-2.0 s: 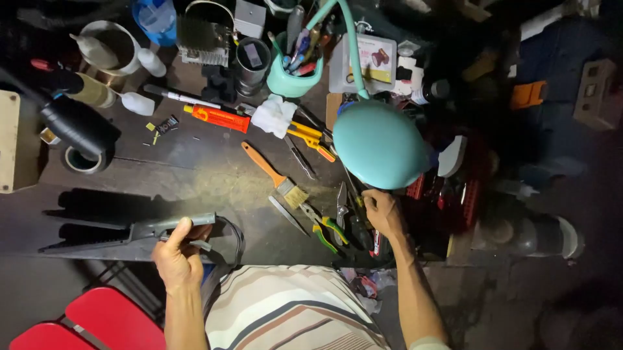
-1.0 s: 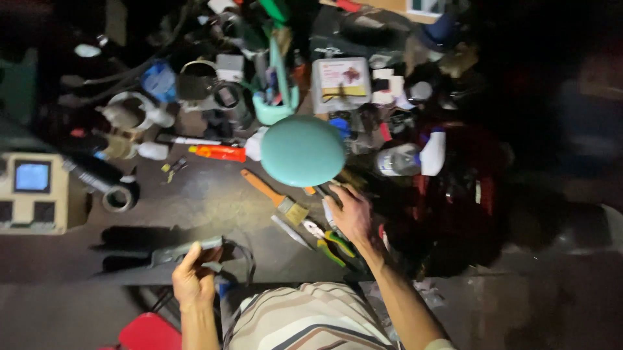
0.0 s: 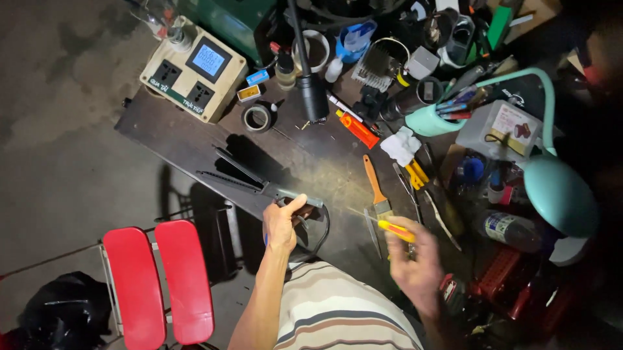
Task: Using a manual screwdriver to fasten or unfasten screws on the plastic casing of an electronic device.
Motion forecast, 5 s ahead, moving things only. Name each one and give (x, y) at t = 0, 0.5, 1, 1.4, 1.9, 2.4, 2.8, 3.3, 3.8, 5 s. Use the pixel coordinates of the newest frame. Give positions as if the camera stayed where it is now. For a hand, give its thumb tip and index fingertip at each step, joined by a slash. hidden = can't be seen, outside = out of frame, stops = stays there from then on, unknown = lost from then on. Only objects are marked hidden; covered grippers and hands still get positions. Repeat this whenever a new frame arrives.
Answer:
yellow and red screwdriver: (393, 229) (360, 224) (361, 224) (351, 214) (354, 217) (355, 211) stops
right hand: (388, 238)/(399, 222) (357, 231)/(362, 221) (355, 230)/(361, 220) (343, 215)/(352, 212) (339, 217)/(360, 222) (342, 213)/(355, 203) (342, 212)/(356, 203) (345, 214)/(349, 208) (346, 217)/(354, 215) (342, 213)/(347, 209)

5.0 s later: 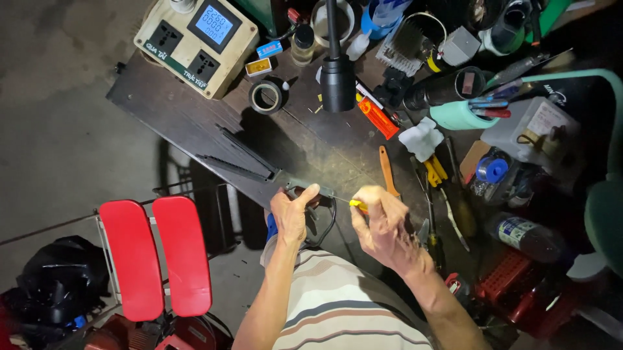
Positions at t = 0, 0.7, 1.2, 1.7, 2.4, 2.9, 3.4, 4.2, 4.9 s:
left hand: (314, 189)/(303, 187) (316, 189)/(303, 187) (302, 182)/(300, 184) (306, 190)/(301, 186) stops
right hand: (349, 206)/(354, 203) (342, 203)/(362, 209) (355, 209)/(364, 205) (353, 208)/(362, 200) (346, 213)/(366, 213) (346, 204)/(366, 200) (342, 198)/(360, 189) (348, 209)/(366, 205) (344, 202)/(353, 192)

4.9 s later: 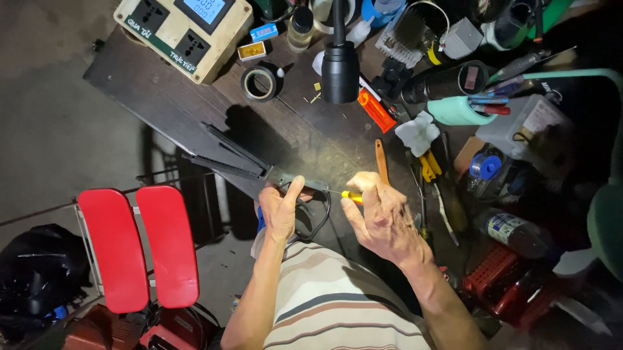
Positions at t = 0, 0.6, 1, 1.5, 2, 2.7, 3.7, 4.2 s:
right hand: (341, 197)/(350, 187) (338, 198)/(358, 185) (340, 201)/(356, 200) (339, 197)/(366, 200) (340, 194)/(363, 197) (347, 197)/(367, 202) stops

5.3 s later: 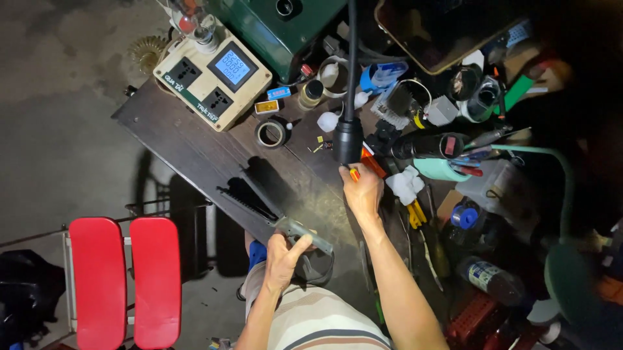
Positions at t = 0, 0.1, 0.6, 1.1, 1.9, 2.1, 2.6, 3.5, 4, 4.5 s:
gray hair straightener with cord: (282, 225) (284, 223) (300, 221) (306, 219) stops
yellow and red screwdriver: (354, 174) (352, 171) (348, 179) (329, 230) (325, 225) (336, 226) (335, 223) (335, 225) (341, 223) (351, 220)
left hand: (311, 236)/(316, 235) (313, 236)/(318, 235) (327, 240)/(323, 242) (319, 232)/(312, 235) (322, 236)/(313, 235) (321, 232)/(313, 233) (322, 232)/(313, 233) (323, 232)/(315, 233) (326, 229)/(312, 234) (333, 244)/(314, 224)
right hand: (342, 169)/(347, 172) (338, 167)/(347, 170) (342, 177)/(343, 178) (319, 229)/(324, 218) (321, 227)/(322, 214) (316, 228)/(325, 218) (312, 224)/(328, 217) (315, 226)/(331, 220) (322, 222)/(323, 218) (336, 219)/(335, 214)

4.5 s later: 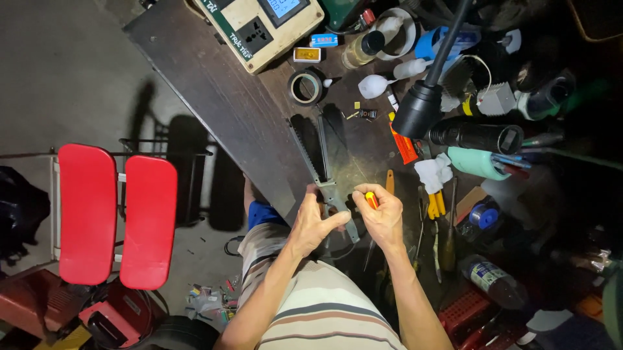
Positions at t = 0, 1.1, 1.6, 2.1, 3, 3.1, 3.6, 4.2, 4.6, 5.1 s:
gray hair straightener with cord: (328, 190) (303, 199) (313, 193) (317, 194) stops
yellow and red screwdriver: (371, 199) (333, 192) (340, 193) (363, 196) (348, 202) (364, 195) (368, 233) (360, 234) (357, 220) (355, 223)
left hand: (351, 221)/(331, 196) (319, 212)/(309, 205) (326, 207)/(311, 198) (327, 212)/(313, 204) (332, 208)/(318, 204) (330, 209)/(316, 204) (331, 207)/(316, 206) stops
right hand: (356, 195)/(355, 190) (331, 195)/(334, 189) (341, 199)/(347, 196) (344, 201)/(346, 197) (334, 201)/(341, 195) (353, 196)/(352, 190) (362, 241)/(369, 233) (356, 240)/(360, 232) (345, 220)/(359, 212) (349, 224)/(353, 213)

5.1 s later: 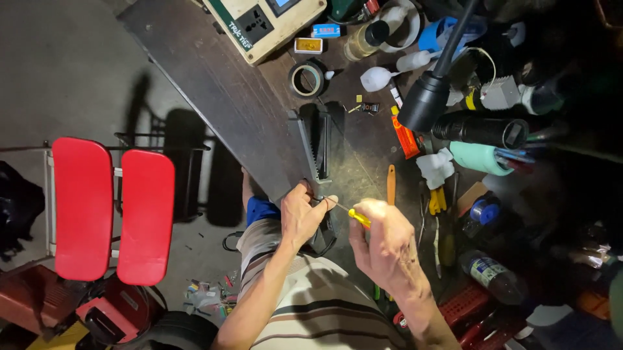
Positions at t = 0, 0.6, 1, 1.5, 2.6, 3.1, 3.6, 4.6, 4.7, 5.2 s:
right hand: (353, 219)/(358, 208) (344, 228)/(361, 219) (352, 216)/(367, 216) (340, 218)/(358, 215) (351, 216)/(363, 216) (350, 214)/(369, 219) (349, 218)/(363, 214) (356, 216)/(361, 207) (356, 216)/(362, 214) (355, 215)/(369, 214)

